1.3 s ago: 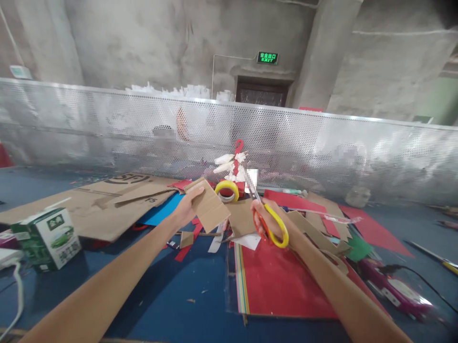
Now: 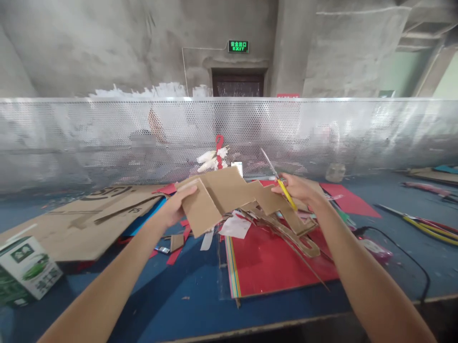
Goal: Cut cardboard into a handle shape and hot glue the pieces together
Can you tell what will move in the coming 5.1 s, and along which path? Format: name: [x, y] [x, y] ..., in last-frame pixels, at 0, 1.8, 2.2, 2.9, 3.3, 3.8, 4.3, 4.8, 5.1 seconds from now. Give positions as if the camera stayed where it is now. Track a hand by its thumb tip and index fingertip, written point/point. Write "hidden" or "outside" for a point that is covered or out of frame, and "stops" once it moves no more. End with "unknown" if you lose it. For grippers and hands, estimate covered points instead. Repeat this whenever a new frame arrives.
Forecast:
yellow and red scissors: [281, 184] [249, 210] [244, 210] [240, 210] [238, 210] [234, 212] [231, 216] stops
small rectangular cardboard piece: [200, 208] [195, 216] [197, 216] [191, 214] [191, 215] [187, 216] stops
zigzag-edged cardboard sheet: [240, 192] [196, 229] stops
left hand: [199, 189]/[201, 190] [204, 202]/[199, 184] [204, 201]/[200, 181] [202, 198]/[199, 177] [201, 199]/[199, 178] [200, 201]/[199, 182] stops
right hand: [271, 191]/[273, 182] [242, 212]/[244, 217] [238, 214]/[241, 217] unknown

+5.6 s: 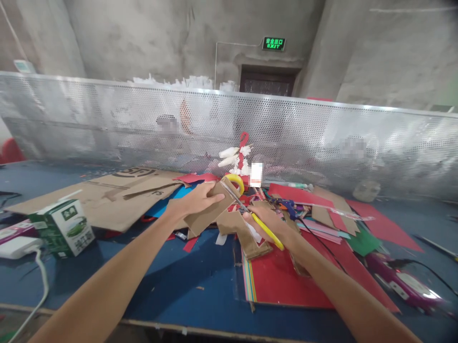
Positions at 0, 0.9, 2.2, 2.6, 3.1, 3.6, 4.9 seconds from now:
yellow and red scissors: [252, 215] [251, 215] [268, 226] [268, 233] [272, 235] stops
small rectangular cardboard piece: [209, 208] [211, 210] [220, 195] [229, 197] [238, 199] [245, 201] [244, 203]
left hand: [224, 194]/[216, 197] [226, 197]/[220, 199] [217, 184]/[216, 176] [226, 189]/[220, 176] [224, 189]/[220, 187] [232, 202]/[234, 195] [235, 203]/[237, 190]
right hand: [242, 214]/[247, 221] [241, 211]/[244, 221] [266, 224]/[267, 223] [252, 214]/[252, 211] [254, 205]/[253, 201] [258, 202]/[257, 198] [258, 201]/[260, 191]

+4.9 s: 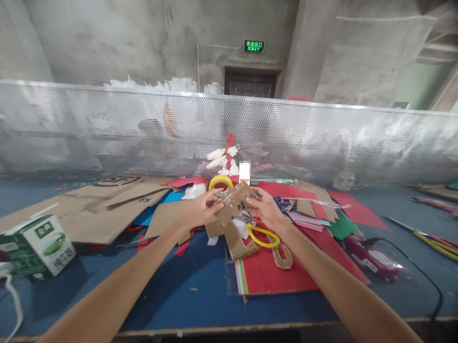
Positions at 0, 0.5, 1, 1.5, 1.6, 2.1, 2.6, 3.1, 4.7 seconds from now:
small rectangular cardboard piece: [233, 203] [232, 207] [229, 211] [225, 210] [225, 209] [228, 212] [246, 208] [257, 201] [242, 200]
zigzag-edged cardboard sheet: [213, 226] [213, 226] [213, 226] [213, 226] [213, 226] [213, 226] [213, 222] [210, 219] [145, 200]
left hand: [224, 204]/[225, 191] [228, 206]/[227, 207] [227, 206]/[222, 215] [222, 195]/[218, 208] [220, 194]/[217, 207] [227, 203]/[225, 209] [218, 218]/[223, 211] [215, 237]/[226, 213] [196, 210]/[209, 195]
right hand: [246, 199]/[248, 190] [246, 198]/[243, 194] [242, 201]/[239, 197] [236, 211]/[234, 205] [234, 213]/[234, 211] [235, 213]/[236, 212] [252, 204]/[247, 199] [264, 197]/[261, 194] [249, 202]/[253, 200]

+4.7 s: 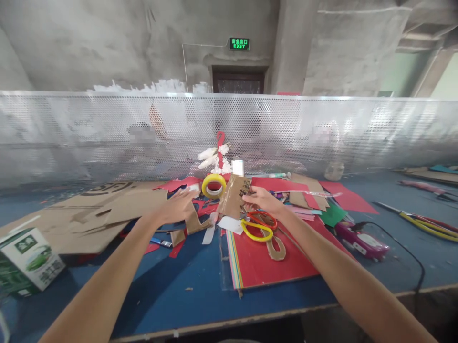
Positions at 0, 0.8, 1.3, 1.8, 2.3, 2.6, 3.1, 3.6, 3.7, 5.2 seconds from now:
yellow and red scissors: [252, 223] [250, 229] [242, 221] [219, 231] [220, 235] stops
small rectangular cardboard piece: [234, 197] [203, 190] [201, 187] [198, 184] [204, 191] [205, 190] [206, 190] [203, 183] [206, 184] [212, 196]
cardboard handle with wide base: [272, 242] [272, 242] [272, 242] [272, 242] [268, 232] [270, 220] [247, 200] [245, 186] [245, 184] [238, 165]
left hand: [190, 211]/[202, 195] [197, 192]/[195, 198] unknown
right hand: [241, 199]/[245, 196] [240, 223]/[248, 219] [238, 214]/[240, 209] [227, 218]/[223, 217] [249, 214]/[248, 208] [252, 210]/[249, 205] [251, 204]/[244, 197] [258, 188]/[244, 182] [259, 187]/[242, 180] [234, 197]/[230, 192]

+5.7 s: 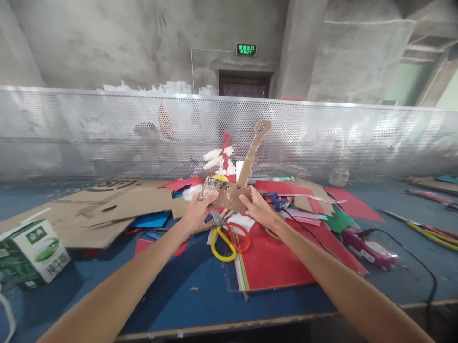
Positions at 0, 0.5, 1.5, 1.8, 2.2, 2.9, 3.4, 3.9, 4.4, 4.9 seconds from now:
small rectangular cardboard piece: [220, 193] [221, 205] [212, 187] [208, 202] [220, 212] [219, 212] [218, 213] [219, 211] [221, 205] [219, 199]
cardboard handle with wide base: [248, 163] [238, 166] [256, 165] [238, 162] [234, 170] [231, 169] [231, 168] [230, 164] [231, 160] [247, 163]
right hand: [241, 194]/[239, 189] [239, 200]/[237, 194] [248, 187]/[247, 185] [232, 200]/[227, 196] [235, 198]/[234, 195] [235, 199]/[235, 200] [235, 199]/[235, 197] [236, 200]/[238, 197] [238, 202]/[241, 200] [247, 190]/[247, 190]

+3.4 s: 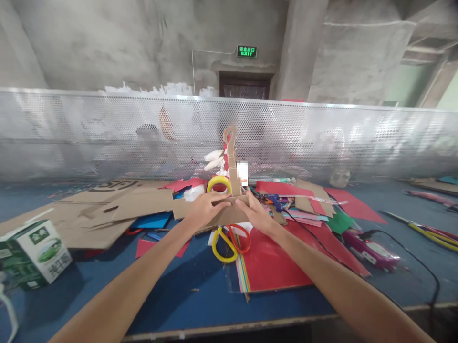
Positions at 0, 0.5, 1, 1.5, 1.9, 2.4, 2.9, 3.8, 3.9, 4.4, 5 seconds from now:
small rectangular cardboard piece: [219, 213] [220, 211] [222, 205] [220, 199] [213, 206] [217, 211] [217, 212] [207, 217] [202, 217] [193, 220] [184, 216]
cardboard handle with wide base: [233, 169] [232, 165] [233, 161] [248, 162] [238, 169] [233, 172] [233, 172] [229, 185] [225, 189] [214, 193] [207, 188]
left hand: [230, 202]/[233, 198] [227, 200]/[231, 196] [227, 203]/[232, 197] [212, 192]/[218, 189] [216, 194]/[221, 192] [227, 203]/[229, 196] [227, 202]/[231, 196] [218, 207]/[219, 204] [213, 207]/[214, 207] [204, 208]/[202, 208] [196, 198]/[195, 199]
right hand: [237, 200]/[236, 198] [237, 201]/[239, 198] [239, 203]/[242, 200] [248, 191]/[248, 191] [239, 200]/[242, 196] [237, 202]/[236, 196] [238, 200]/[240, 196] [240, 203]/[236, 201] [247, 200]/[244, 199] [272, 210]/[275, 211] [253, 215]/[252, 214]

